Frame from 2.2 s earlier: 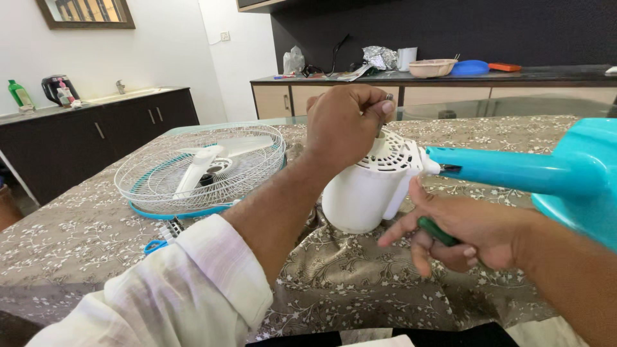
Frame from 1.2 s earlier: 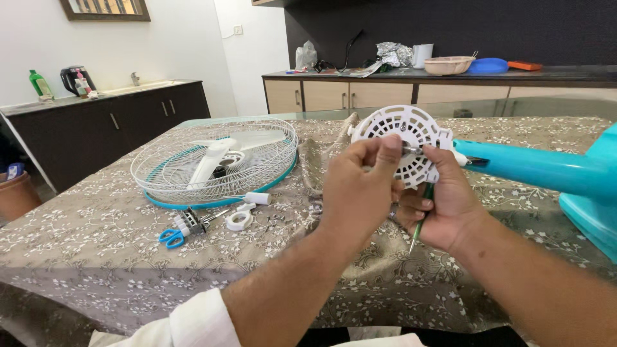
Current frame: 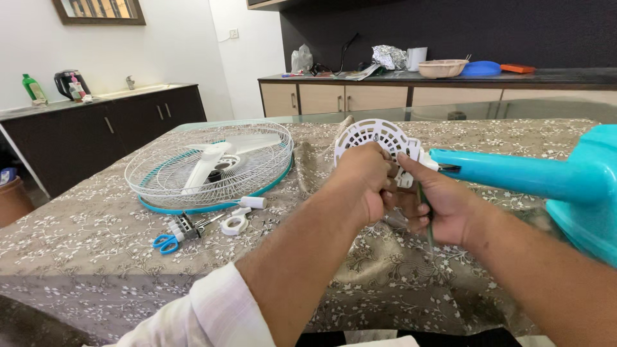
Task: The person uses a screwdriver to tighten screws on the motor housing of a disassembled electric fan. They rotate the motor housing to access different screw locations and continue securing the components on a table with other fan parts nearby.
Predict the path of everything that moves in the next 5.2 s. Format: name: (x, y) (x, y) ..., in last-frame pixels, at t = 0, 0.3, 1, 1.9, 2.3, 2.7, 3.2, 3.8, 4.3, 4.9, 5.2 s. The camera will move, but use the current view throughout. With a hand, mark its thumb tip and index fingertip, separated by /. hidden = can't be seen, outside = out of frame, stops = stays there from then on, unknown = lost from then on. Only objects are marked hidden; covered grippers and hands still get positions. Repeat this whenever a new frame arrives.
teal fan body with white motor housing: (458, 165) (447, 156) (440, 155) (478, 167) (479, 168) (485, 167) (485, 167) (485, 166) (499, 160) (446, 160) (459, 165)
green screwdriver: (427, 220) (471, 214) (396, 179) (377, 171) (375, 174) (381, 179) (381, 176) (378, 175) (384, 176) (397, 184) (391, 181)
left hand: (383, 154)/(390, 156) (376, 155)/(382, 157) (369, 167)/(384, 177) (362, 180)/(381, 191) (364, 181)/(382, 191) (365, 181)/(382, 191) (365, 180)/(383, 193) (365, 181)/(383, 195) (367, 181)/(386, 194) (367, 184)/(386, 203) (369, 182)/(388, 202)
right hand: (402, 158)/(393, 188) (430, 152)/(429, 182) (408, 195)/(404, 184) (385, 173)/(400, 194) (387, 183)/(399, 186) (386, 188)/(397, 181) (382, 183)/(391, 175) (383, 185)/(395, 177) (382, 173)/(393, 192) (392, 175)/(397, 190) (389, 171)/(392, 183)

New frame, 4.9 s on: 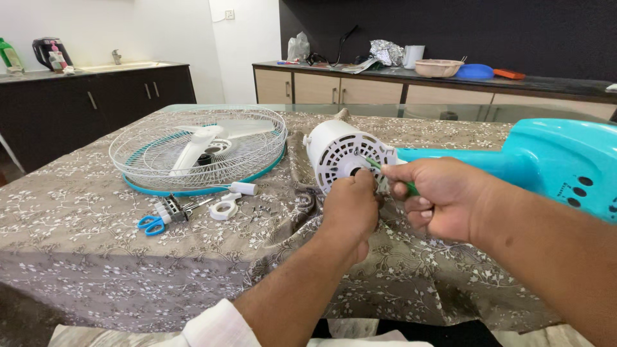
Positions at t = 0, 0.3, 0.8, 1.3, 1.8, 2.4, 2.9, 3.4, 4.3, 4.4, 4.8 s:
teal fan body with white motor housing: (443, 155) (457, 160) (456, 162) (467, 164) (481, 164) (473, 165) (462, 164) (466, 164) (439, 172) stops
green screwdriver: (393, 175) (388, 172) (381, 172) (376, 165) (376, 163) (383, 170) (371, 168) (367, 174) (369, 198) (366, 200) (367, 204)
left hand: (363, 174)/(381, 195) (366, 172)/(383, 194) (366, 173)/(384, 196) (363, 176)/(381, 200) (364, 175)/(382, 193) (365, 178)/(376, 203) (364, 177)/(383, 194) (361, 185)/(378, 199) (363, 211)/(382, 225) (364, 209)/(380, 227) (364, 206)/(375, 230)
right hand: (389, 167)/(393, 182) (386, 162)/(389, 175) (386, 163)/(383, 176) (384, 160)/(396, 149) (386, 166)/(391, 160) (385, 175)/(392, 167) (378, 165)/(387, 163) (373, 175)/(386, 179) (371, 208)/(386, 204) (372, 205)/(382, 211) (371, 205)/(376, 224)

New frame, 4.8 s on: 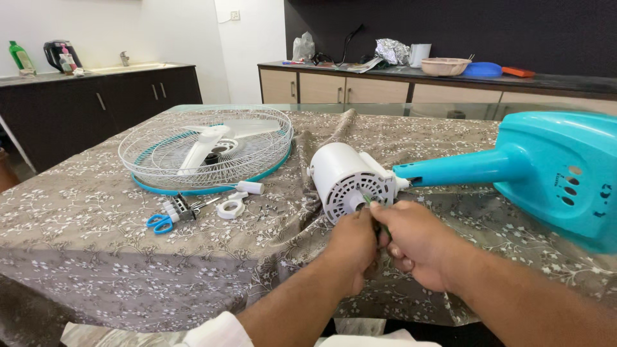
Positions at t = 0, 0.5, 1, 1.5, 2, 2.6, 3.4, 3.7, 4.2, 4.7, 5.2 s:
green screwdriver: (372, 204) (371, 198) (371, 202) (369, 197) (376, 204) (397, 217) (397, 217) (393, 216) (393, 216) (383, 208) (389, 219)
left hand: (369, 207)/(381, 231) (370, 206)/(379, 223) (364, 213)/(377, 231) (368, 209)/(375, 230) (365, 212)/(375, 232) (365, 212)/(376, 229) (366, 214)/(375, 230) (362, 203)/(374, 222) (358, 205)/(377, 218) (362, 205)/(375, 220) (362, 208)/(378, 223)
right hand: (376, 206)/(381, 224) (380, 202)/(389, 222) (375, 203)/(377, 212) (375, 201)/(388, 209) (381, 195)/(387, 205) (399, 224)/(408, 211) (398, 227)/(409, 215) (397, 228)/(404, 213) (397, 230)/(405, 217) (389, 216)/(400, 216) (386, 216)/(389, 221)

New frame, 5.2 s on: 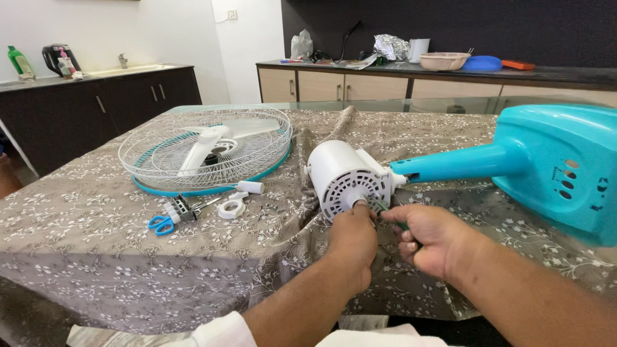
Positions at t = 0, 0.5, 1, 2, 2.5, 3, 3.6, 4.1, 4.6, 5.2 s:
teal fan body with white motor housing: (440, 167) (440, 167) (438, 165) (435, 167) (435, 167) (435, 167) (433, 166) (416, 155) (400, 121) (375, 133)
green screwdriver: (389, 215) (395, 221) (394, 221) (409, 256) (258, 169) (250, 203) stops
left hand: (361, 204)/(377, 219) (360, 205)/(374, 222) (359, 205)/(373, 220) (369, 235)/(368, 241) (242, 180)/(240, 184) (235, 207)/(224, 201) (328, 222)/(349, 153) (344, 206)/(379, 167) (367, 195)/(368, 134) (381, 159)/(349, 120)
right hand: (385, 212)/(389, 217) (389, 210)/(386, 215) (392, 206)/(387, 217) (375, 241)/(383, 246) (394, 218)/(403, 222) (391, 224)/(401, 227) (455, 150)/(434, 165) (434, 149)/(416, 154) (438, 111)/(416, 119) (396, 101)/(378, 111)

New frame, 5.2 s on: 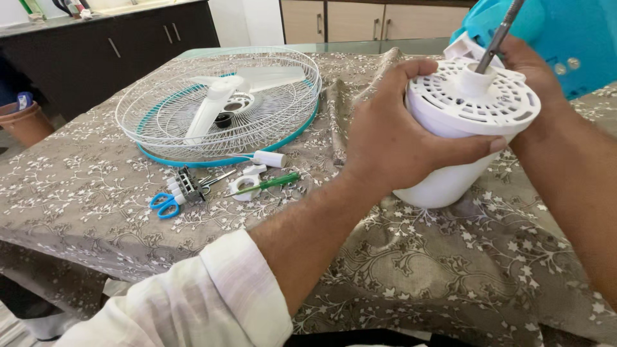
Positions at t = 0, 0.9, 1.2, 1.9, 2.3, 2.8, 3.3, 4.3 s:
teal fan body with white motor housing: (472, 92) (466, 100) (464, 97) (474, 90) (460, 88) (467, 90) (471, 88) (461, 90)
left hand: (488, 145)/(424, 66) (495, 147)/(398, 71) (490, 152)/(411, 92) (501, 156)/(412, 99) (494, 185)/(425, 117) (503, 198)/(411, 124) (495, 175)/(397, 117) (368, 158)/(344, 158)
right hand: (500, 30)/(463, 49) (445, 67)/(428, 86) (441, 74)/(423, 90) (446, 79)/(427, 93) (463, 85)/(426, 95) (547, 118)/(462, 119) (565, 125)/(479, 123) outside/(518, 124)

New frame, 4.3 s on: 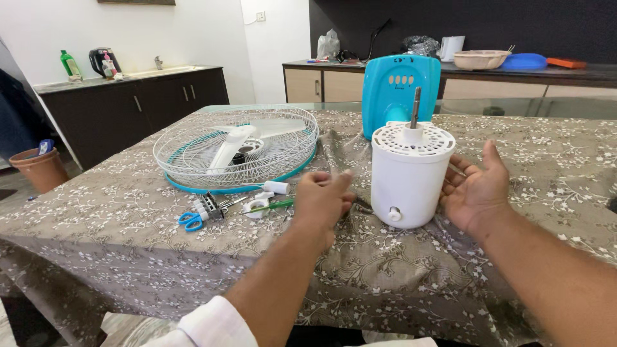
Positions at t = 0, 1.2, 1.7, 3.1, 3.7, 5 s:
teal fan body with white motor housing: (409, 135) (411, 137) (469, 148) (461, 161) stops
small white plastic knob: (264, 196) (264, 196) (264, 196) hidden hidden (356, 207)
left hand: (348, 174)/(333, 177) (397, 211)/(406, 228) (341, 162)/(353, 181) (307, 184)/(301, 185) (264, 192)/(261, 186) (344, 198)/(329, 188)
right hand: (497, 140)/(448, 157) (412, 129)/(393, 133) (432, 117)/(400, 119) (335, 229)/(354, 243) (336, 236)/(354, 243) (351, 214)/(353, 204)

